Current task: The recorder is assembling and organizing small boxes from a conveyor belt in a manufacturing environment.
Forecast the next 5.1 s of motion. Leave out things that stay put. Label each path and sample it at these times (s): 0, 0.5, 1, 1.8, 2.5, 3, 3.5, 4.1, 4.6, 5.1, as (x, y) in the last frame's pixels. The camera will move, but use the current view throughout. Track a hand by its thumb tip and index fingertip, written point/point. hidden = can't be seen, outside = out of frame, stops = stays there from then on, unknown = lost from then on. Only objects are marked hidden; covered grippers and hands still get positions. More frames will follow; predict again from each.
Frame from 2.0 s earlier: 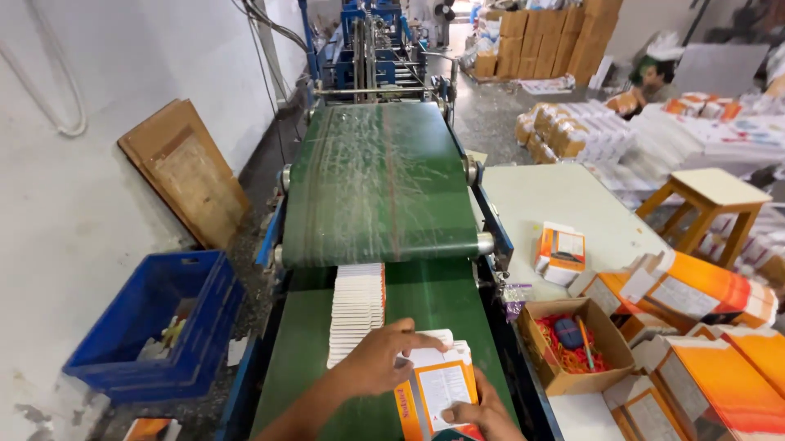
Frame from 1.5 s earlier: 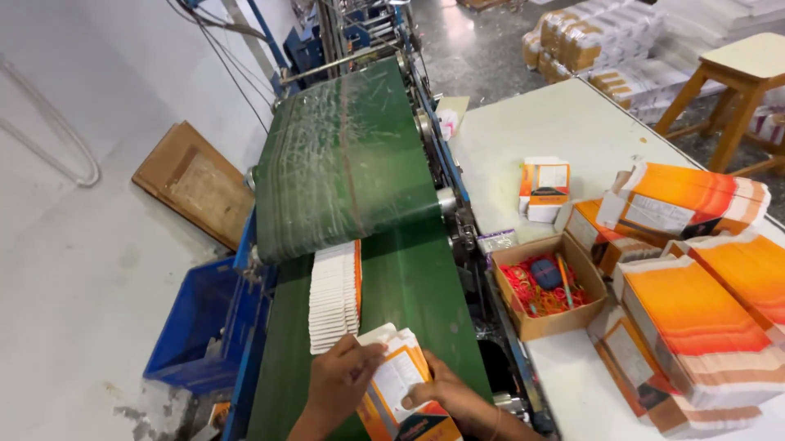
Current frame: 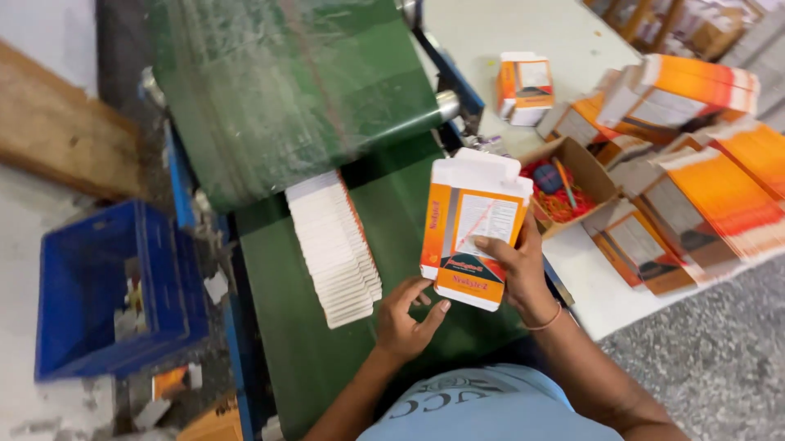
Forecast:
stack of flat orange and white cartons: (475, 233) (403, 196) (395, 160) (443, 146) (556, 9) (566, 23) (424, 75) stops
stack of flat orange and white cartons: (334, 249) (334, 249) (334, 249) (334, 249) (334, 249) (334, 249) (334, 249) (346, 298) (311, 237) (314, 236)
left hand: (446, 303)/(435, 280) (452, 288)/(399, 222) (422, 226)/(384, 171) (440, 243)/(399, 199) (429, 248)/(418, 219) (437, 250)/(430, 228) (399, 280)/(388, 263) (345, 314)/(329, 301) (295, 230)/(275, 219) (300, 234)/(281, 221)
right hand: (482, 241)/(498, 202) (404, 240)/(430, 172) (406, 227)/(408, 158) (447, 185)/(470, 151) (536, 44)/(568, 27) (517, 83)/(552, 54) (375, 265)/(372, 225) (358, 298)/(366, 273) (306, 214)/(314, 176) (309, 220)/(319, 182)

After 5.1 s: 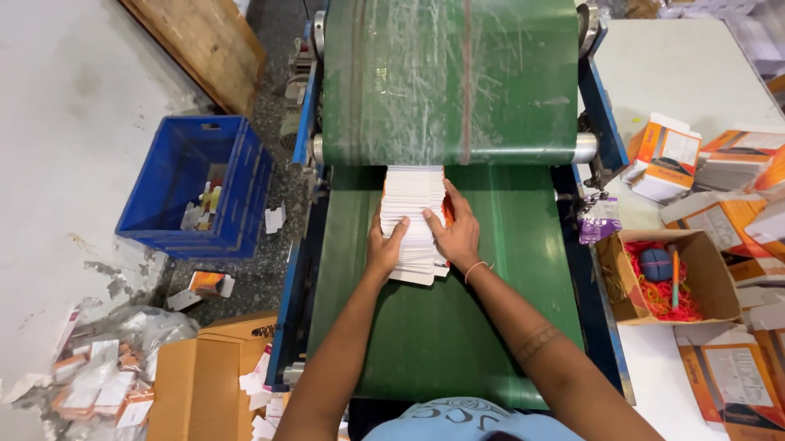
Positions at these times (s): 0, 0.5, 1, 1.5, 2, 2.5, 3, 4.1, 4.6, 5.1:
stack of flat orange and white cartons: (415, 225) (415, 228) (416, 232) (416, 232) (414, 234) (414, 233) (416, 236) (410, 247) (402, 310) (492, 219)
left hand: (406, 219)/(391, 198) (407, 224)/(390, 201) (406, 231)/(390, 208) (406, 235)/(389, 212) (405, 240)/(385, 215) (404, 242)/(383, 217) (404, 249)/(382, 222) (400, 264)/(380, 234) (382, 338)/(370, 297) (460, 276)/(472, 228)
right hand: (423, 211)/(448, 180) (424, 216)/(448, 184) (424, 225)/(447, 192) (425, 229)/(447, 195) (424, 234)/(446, 200) (423, 234)/(445, 201) (422, 241)/(442, 207) (393, 223)/(405, 189) (418, 295)/(425, 248) (493, 251)/(536, 184)

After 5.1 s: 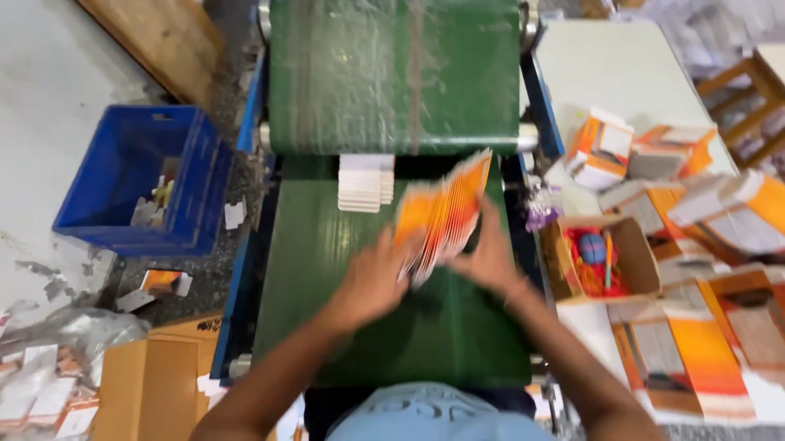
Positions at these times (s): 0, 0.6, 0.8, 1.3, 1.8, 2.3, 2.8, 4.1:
stack of flat orange and white cartons: (439, 223) (441, 214) (437, 209) (444, 199) (441, 209) (441, 203) (441, 208) (464, 206)
left hand: (406, 277)/(416, 231) (430, 275)/(427, 195) (426, 272)/(425, 192) (435, 259)/(432, 188) (437, 262)/(434, 190) (434, 259)/(434, 193) (432, 260)/(431, 188) (430, 233)/(449, 202)
right hand: (438, 253)/(478, 190) (442, 267)/(471, 194) (436, 258)/(465, 191) (435, 258)/(448, 189) (436, 258)/(467, 182) (436, 256)/(475, 178) (437, 269)/(473, 194) (444, 210)/(486, 190)

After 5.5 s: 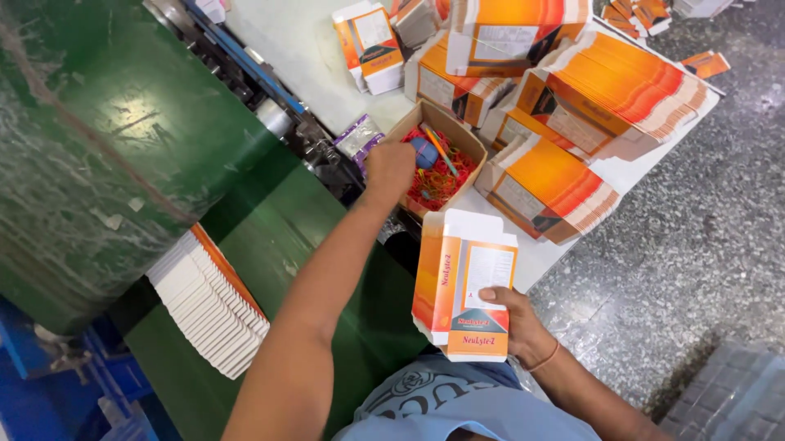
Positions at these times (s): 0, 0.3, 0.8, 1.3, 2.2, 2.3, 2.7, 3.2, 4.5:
stack of flat orange and white cartons: (466, 285) (468, 277) (464, 281) (390, 342) (325, 363) (328, 332) (322, 313) (291, 318) (337, 326)
thin rubber band: hidden hidden (394, 255) (365, 284) (291, 357) (300, 362) (333, 331) hidden hidden
left hand: (402, 156)/(403, 161) (409, 156)/(409, 159) (390, 248)/(393, 248) (389, 328)/(384, 316) (304, 367)/(291, 356) (310, 368)/(303, 361) (344, 338)/(327, 350) (290, 361)/(280, 348) (352, 339)/(298, 290)
right hand: (485, 293)/(460, 278) (484, 286)/(459, 269) (492, 295)/(457, 274) (434, 322)/(391, 310) (368, 330)/(345, 298) (367, 304)/(352, 289) (363, 282)/(345, 267) (345, 297)/(343, 235) (391, 335)/(369, 272)

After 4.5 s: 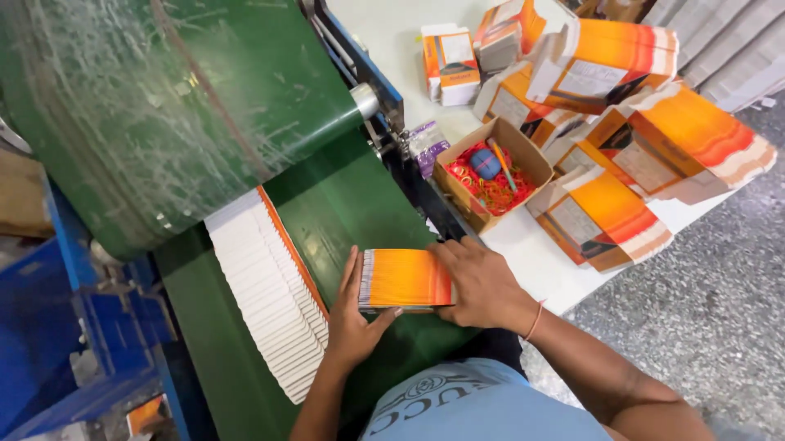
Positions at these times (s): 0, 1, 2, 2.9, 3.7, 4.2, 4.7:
stack of flat orange and white cartons: (408, 279) (472, 25) (464, 30) stops
stack of flat orange and white cartons: (270, 292) (270, 292) (270, 292) (262, 297) (258, 269) stops
left hand: (400, 308)/(358, 249) (431, 327)/(422, 310) (293, 399)/(266, 387) (262, 328)/(226, 319) (231, 278)/(209, 270) (234, 283)/(215, 272) (236, 291)/(217, 275)
right hand: (442, 309)/(433, 244) (461, 51)/(506, 21) (369, 345)/(362, 320) (284, 295)/(295, 250) (266, 264)/(263, 223) (267, 272)/(265, 230) (276, 273)/(270, 232)

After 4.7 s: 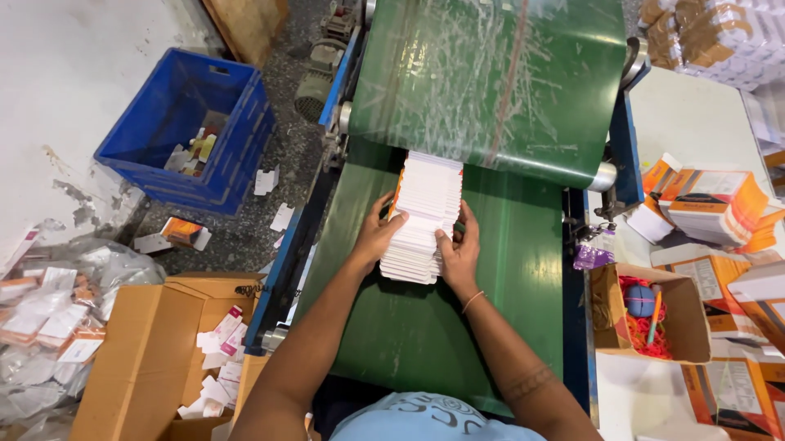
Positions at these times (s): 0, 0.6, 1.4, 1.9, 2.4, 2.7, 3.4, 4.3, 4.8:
stack of flat orange and white cartons: (422, 219) (421, 223) (421, 226) (418, 231) (409, 285) (449, 316) (538, 219) (545, 217) (539, 228)
left hand: (405, 218)/(393, 195) (404, 224)/(390, 202) (402, 231)/(389, 209) (400, 238)/(385, 215) (393, 287)/(385, 253) (425, 359)/(436, 298) (513, 271)/(531, 189) (526, 286)/(521, 190) (509, 267)/(494, 221)
right hand: (440, 233)/(463, 204) (438, 240)/(461, 210) (447, 242)/(464, 212) (414, 228)/(432, 196) (423, 279)/(437, 240) (448, 361)/(497, 306) (525, 272)/(560, 212) (518, 229)/(594, 187) (542, 238)/(585, 202)

